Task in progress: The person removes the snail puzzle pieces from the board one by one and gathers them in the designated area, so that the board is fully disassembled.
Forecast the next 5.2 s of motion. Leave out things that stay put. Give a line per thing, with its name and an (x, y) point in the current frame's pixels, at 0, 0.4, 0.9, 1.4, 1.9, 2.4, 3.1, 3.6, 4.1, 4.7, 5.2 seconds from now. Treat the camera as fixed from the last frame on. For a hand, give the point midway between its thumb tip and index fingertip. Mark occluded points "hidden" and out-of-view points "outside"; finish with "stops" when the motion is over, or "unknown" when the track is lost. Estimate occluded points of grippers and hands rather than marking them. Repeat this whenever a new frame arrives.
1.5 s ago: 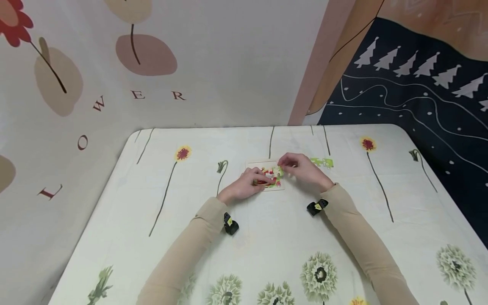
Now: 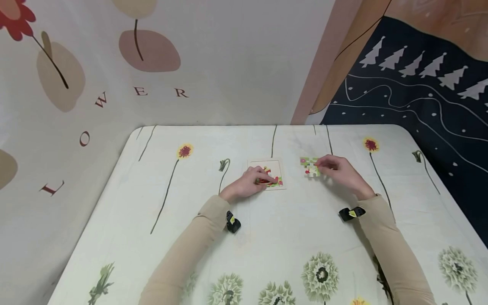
green and white puzzle piece with red spot: (312, 171) (322, 171) (330, 173) (332, 174) (331, 174) (331, 173) hidden hidden (332, 173) stops
left hand: (265, 184) (264, 185) (264, 185) (264, 185) (265, 184) (264, 184) (253, 181) (251, 184) stops
right hand: (312, 166) (322, 166) (329, 167) (331, 169) (330, 170) (330, 170) (312, 170) (298, 169) (279, 169) (266, 169) (262, 170)

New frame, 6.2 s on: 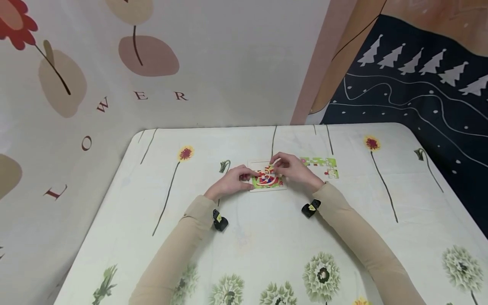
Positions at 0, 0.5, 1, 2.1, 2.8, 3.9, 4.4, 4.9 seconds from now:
red, yellow and white center puzzle piece: (269, 170) (279, 171) (300, 169) (319, 171) stops
right hand: (266, 167) (276, 167) (297, 163) (315, 164) (315, 167) (313, 165) (291, 168) (269, 172)

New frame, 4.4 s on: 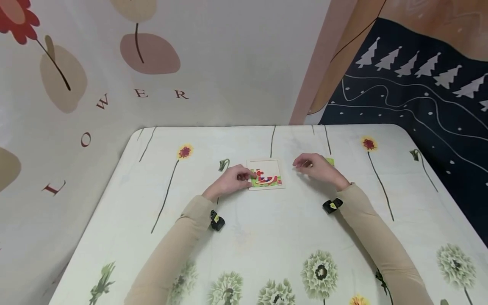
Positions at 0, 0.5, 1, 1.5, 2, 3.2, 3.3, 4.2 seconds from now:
green puzzle piece with red snail head: (257, 173) (257, 173) (257, 173) (258, 173) (258, 173) (284, 169) (288, 168) (306, 168)
right hand: (290, 167) (268, 171) (257, 172) (254, 171) (254, 169) (280, 165) (284, 165) (303, 164)

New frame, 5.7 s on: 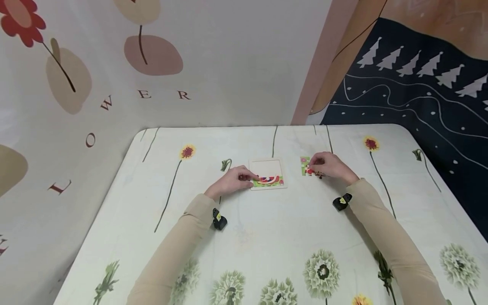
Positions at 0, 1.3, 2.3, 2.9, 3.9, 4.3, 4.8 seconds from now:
green and red corner puzzle piece: (279, 180) (279, 180) (279, 180) (279, 179) (287, 179) (297, 179) (310, 179)
left hand: (249, 182) (262, 178) stops
right hand: (304, 166) (281, 172) (272, 174) (271, 176) (282, 173) (291, 174) (306, 174)

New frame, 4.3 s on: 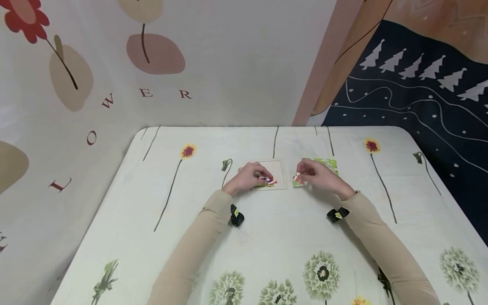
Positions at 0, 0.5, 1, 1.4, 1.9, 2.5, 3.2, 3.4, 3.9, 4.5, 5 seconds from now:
green and red corner puzzle piece: (298, 180) (311, 180) (324, 182) (333, 183) (335, 184) stops
left hand: (264, 181) (264, 181) (264, 181) (264, 181) (264, 181) (264, 181) (257, 178) (254, 179) stops
right hand: (292, 175) (307, 175) (319, 177) (327, 179) (329, 180) (331, 178) (313, 177) (307, 175) (295, 174) (279, 175) (269, 174)

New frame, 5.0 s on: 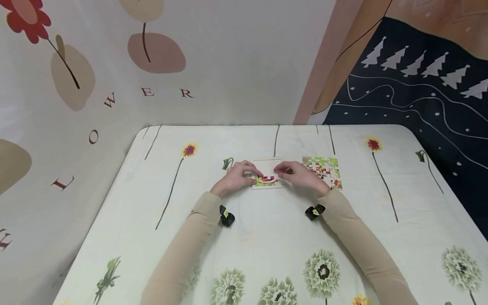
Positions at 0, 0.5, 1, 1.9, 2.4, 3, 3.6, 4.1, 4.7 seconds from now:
red, purple and white striped puzzle piece: (269, 180) (269, 181) (269, 180) (269, 179) (274, 179) (288, 177) (306, 178) (316, 180) (321, 183)
right hand: (270, 173) (269, 178) (269, 178) (268, 176) (274, 176) (287, 174) (305, 173) (314, 175) (320, 179)

